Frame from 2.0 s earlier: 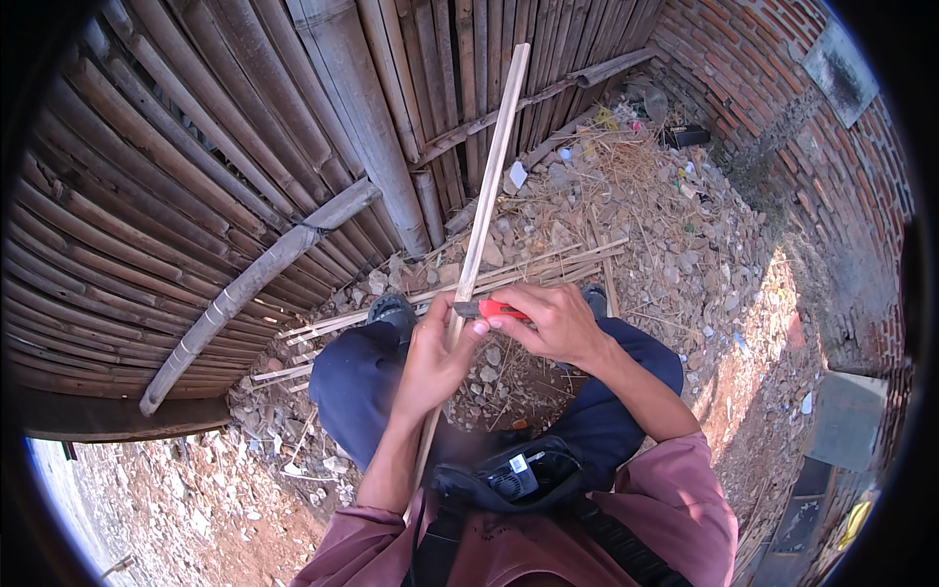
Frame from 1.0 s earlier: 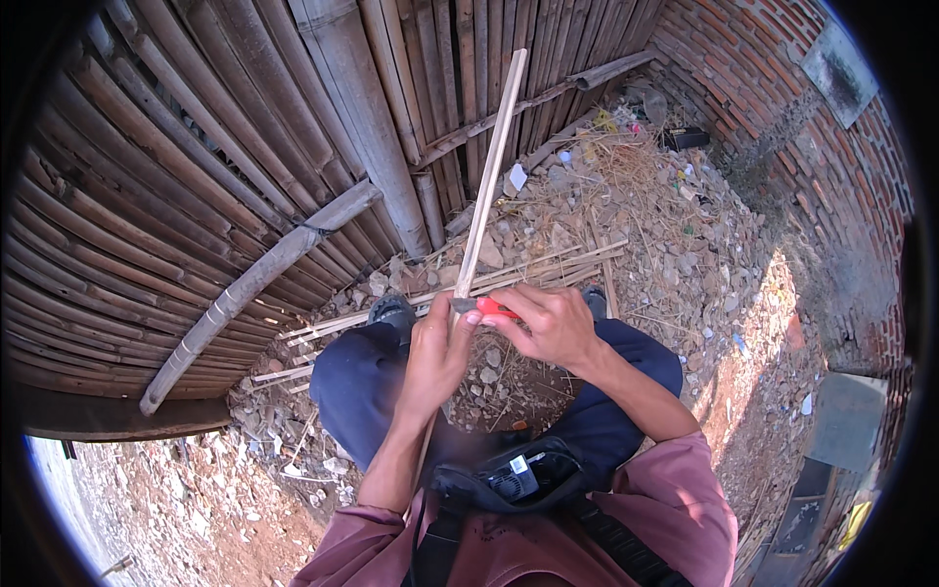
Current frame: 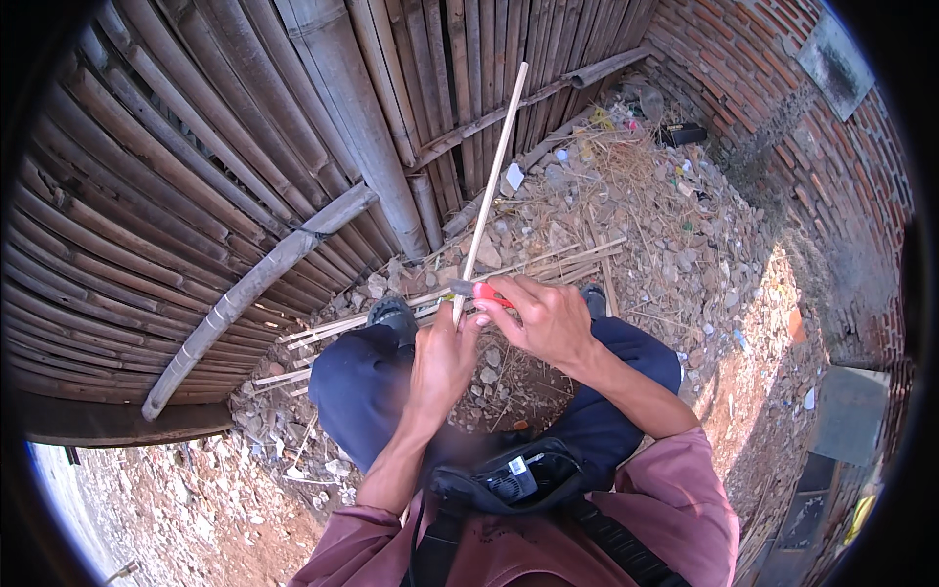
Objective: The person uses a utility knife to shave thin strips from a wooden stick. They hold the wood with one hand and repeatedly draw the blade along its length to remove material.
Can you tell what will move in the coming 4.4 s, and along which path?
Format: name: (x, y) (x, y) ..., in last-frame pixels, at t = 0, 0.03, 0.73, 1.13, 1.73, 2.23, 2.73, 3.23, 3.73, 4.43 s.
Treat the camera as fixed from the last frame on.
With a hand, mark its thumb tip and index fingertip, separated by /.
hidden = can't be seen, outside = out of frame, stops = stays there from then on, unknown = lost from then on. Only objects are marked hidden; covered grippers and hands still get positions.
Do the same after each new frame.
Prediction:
long pale bamboo strip: (468, 270) (470, 269) (465, 275) (465, 274) (466, 274) (469, 274) (469, 272) (470, 274) (486, 298) (470, 286)
red utility knife: (497, 296) (498, 295) (498, 309) (497, 306) (499, 306) (498, 306) (498, 300) (503, 296) (587, 199) (506, 315)
left hand: (485, 315)/(462, 315) (484, 313)/(463, 316) (490, 317)/(470, 315) (485, 313)/(463, 316) (487, 314)/(464, 312) (485, 312)/(469, 314) (486, 309)/(470, 317) (484, 310)/(471, 314) (491, 339)/(471, 347) (488, 338)/(467, 332)
right hand: (489, 308)/(493, 288) (489, 306)/(494, 286) (494, 320)/(492, 300) (486, 318)/(491, 297) (490, 317)/(490, 298) (484, 320)/(490, 298) (490, 310)/(494, 293) (491, 305)/(499, 288) (570, 194)/(579, 191) (491, 328)/(496, 308)

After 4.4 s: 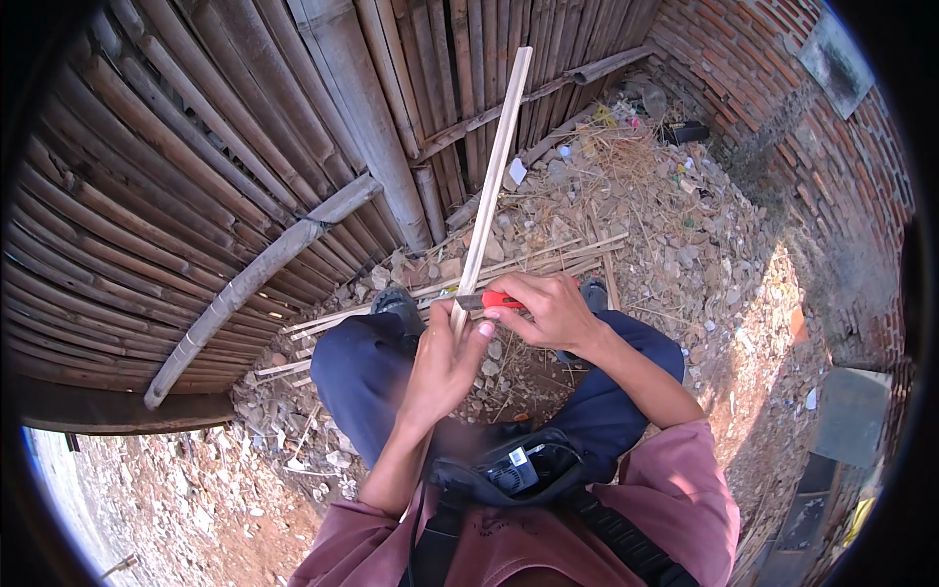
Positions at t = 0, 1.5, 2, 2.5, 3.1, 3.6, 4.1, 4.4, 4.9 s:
red utility knife: (506, 301) (509, 305) (523, 276) (503, 311) (502, 307) stops
right hand: (491, 313)/(496, 294) (490, 317)/(497, 298) (498, 286)/(508, 269) (488, 322)/(490, 307) (485, 321)/(492, 305) (485, 315)/(494, 299) stops

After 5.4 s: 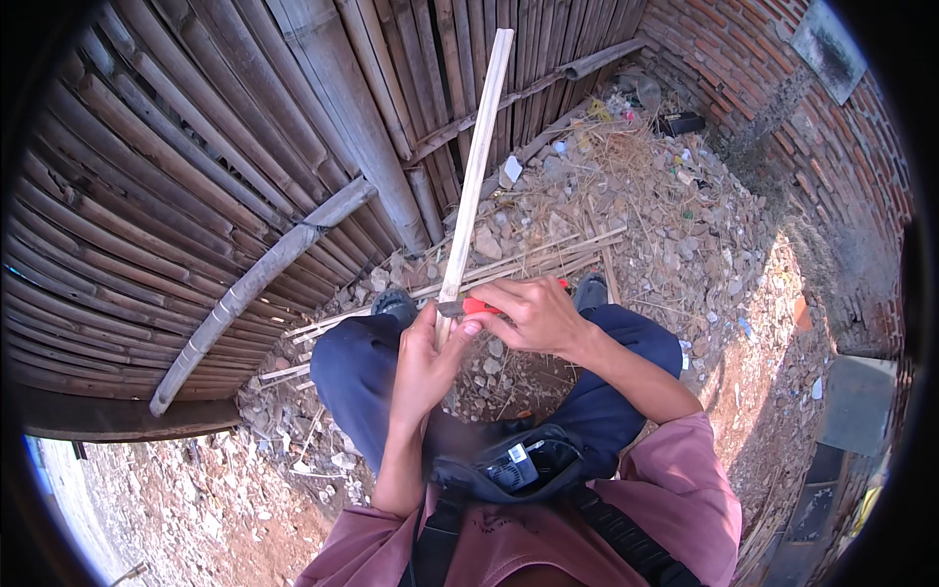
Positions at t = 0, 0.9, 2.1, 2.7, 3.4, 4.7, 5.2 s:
long pale bamboo strip: (455, 269) (455, 271) (457, 304) (455, 290) (519, 300) (552, 264) (532, 255)
red utility knife: (490, 304) (495, 297) (542, 159) (624, 187) (624, 209) (643, 184) (579, 259)
left hand: (475, 317)/(466, 311) (472, 305)/(464, 330) (460, 356)/(447, 372) (448, 351)/(442, 382) (507, 350)/(514, 360) (536, 315)/(518, 323) (512, 293)/(514, 332)
right hand: (479, 317)/(477, 299) (479, 309)/(484, 288) (528, 154)/(537, 154) (608, 159)/(591, 158) (630, 174)/(597, 168) (631, 176)/(639, 193) (559, 266)/(570, 260)

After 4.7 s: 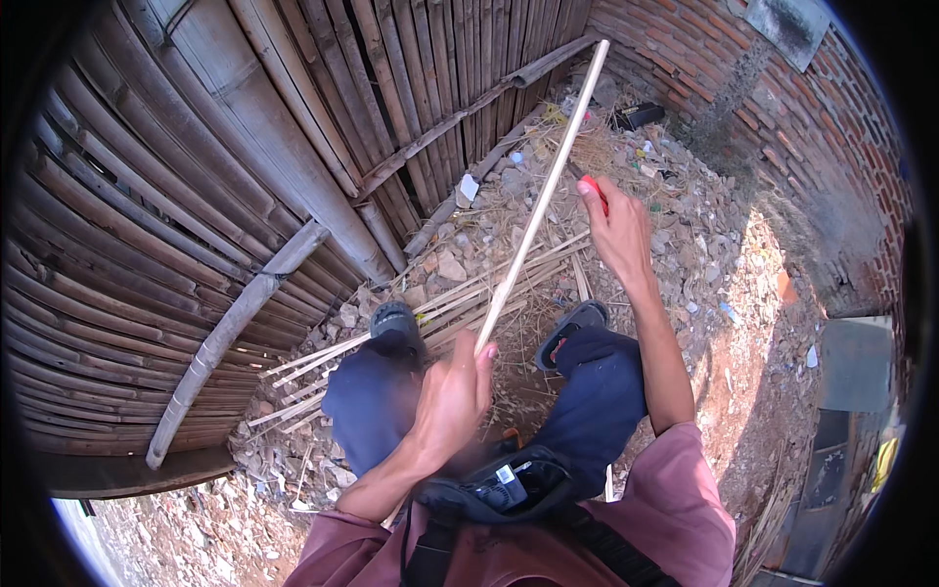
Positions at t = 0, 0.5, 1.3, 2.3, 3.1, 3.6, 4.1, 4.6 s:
long pale bamboo strip: (502, 293) (478, 288) (511, 303) (490, 306) (478, 289) (524, 329) (463, 301) (469, 302)
red utility knife: (596, 192) (529, 286) (641, 183) (586, 205) (514, 304) (637, 168) (526, 305) (499, 323)
left hand: (490, 348)/(474, 357) (460, 331)/(470, 367) (486, 358)/(480, 365) (474, 360)/(459, 368) (472, 351)/(459, 359) (495, 396)/(481, 393) (453, 360)/(450, 365) (457, 361)/(456, 371)
right hand: (581, 187)/(593, 202) (507, 297)/(521, 287) (628, 181)/(623, 195) (568, 197)/(576, 204) (492, 322)/(514, 305) (624, 167)/(622, 179) (502, 320)/(514, 296) (477, 339)/(493, 321)

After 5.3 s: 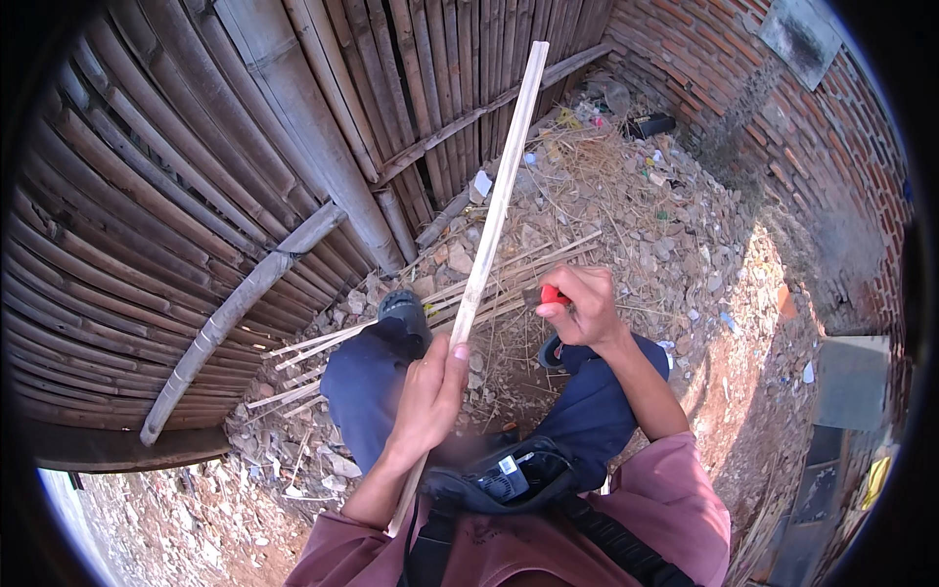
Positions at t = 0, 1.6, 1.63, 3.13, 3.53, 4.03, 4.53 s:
long pale bamboo strip: (475, 286) (497, 325) (494, 325) (517, 325) (429, 315) (487, 320) (498, 308)
red utility knife: (555, 295) (642, 211) (638, 213) (653, 217) (643, 200) (577, 222) (585, 223)
left hand: (463, 346)/(460, 365) (461, 401)/(451, 416) (461, 401)/(451, 415) (463, 401)/(451, 418) (418, 397)/(420, 428) (447, 385)/(466, 419) (471, 357)/(492, 364)
right hand: (529, 304)/(546, 289) (656, 176)/(623, 178) (648, 179)/(615, 179) (635, 202)/(635, 202) (625, 204)/(632, 180) (538, 214)/(518, 198) (544, 216)/(526, 210)

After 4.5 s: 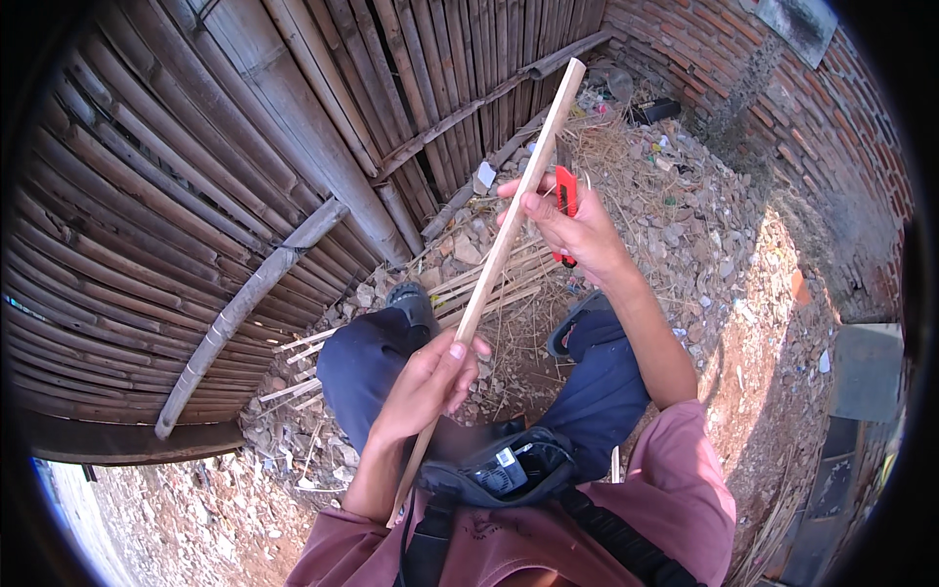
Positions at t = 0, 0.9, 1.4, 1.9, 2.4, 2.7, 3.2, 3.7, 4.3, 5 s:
long pale bamboo strip: (483, 291) (467, 289) (457, 281) (446, 280) (444, 281) (447, 280) (447, 281) (445, 289) stops
red utility knife: (566, 203) (609, 191) (490, 319) (476, 331) (474, 325) (474, 322) (474, 315) (494, 282) (488, 299) (467, 337)
left hand: (458, 339)/(483, 348) (462, 346)/(469, 319) (458, 348)/(457, 322) (458, 346)/(449, 315) (458, 342)/(446, 338) (459, 337)/(446, 339) (462, 330)/(446, 342) (465, 334)/(438, 357) (467, 354)/(438, 357) (463, 352)/(446, 341)
right hand: (523, 197)/(508, 193) (593, 196)/(608, 180) (470, 338)/(481, 314) (462, 345)/(469, 325) (463, 338)/(470, 320) (454, 338)/(473, 316) (455, 329)/(475, 311) (479, 286)/(496, 271) (470, 310)/(487, 294) (453, 353)/(464, 329)

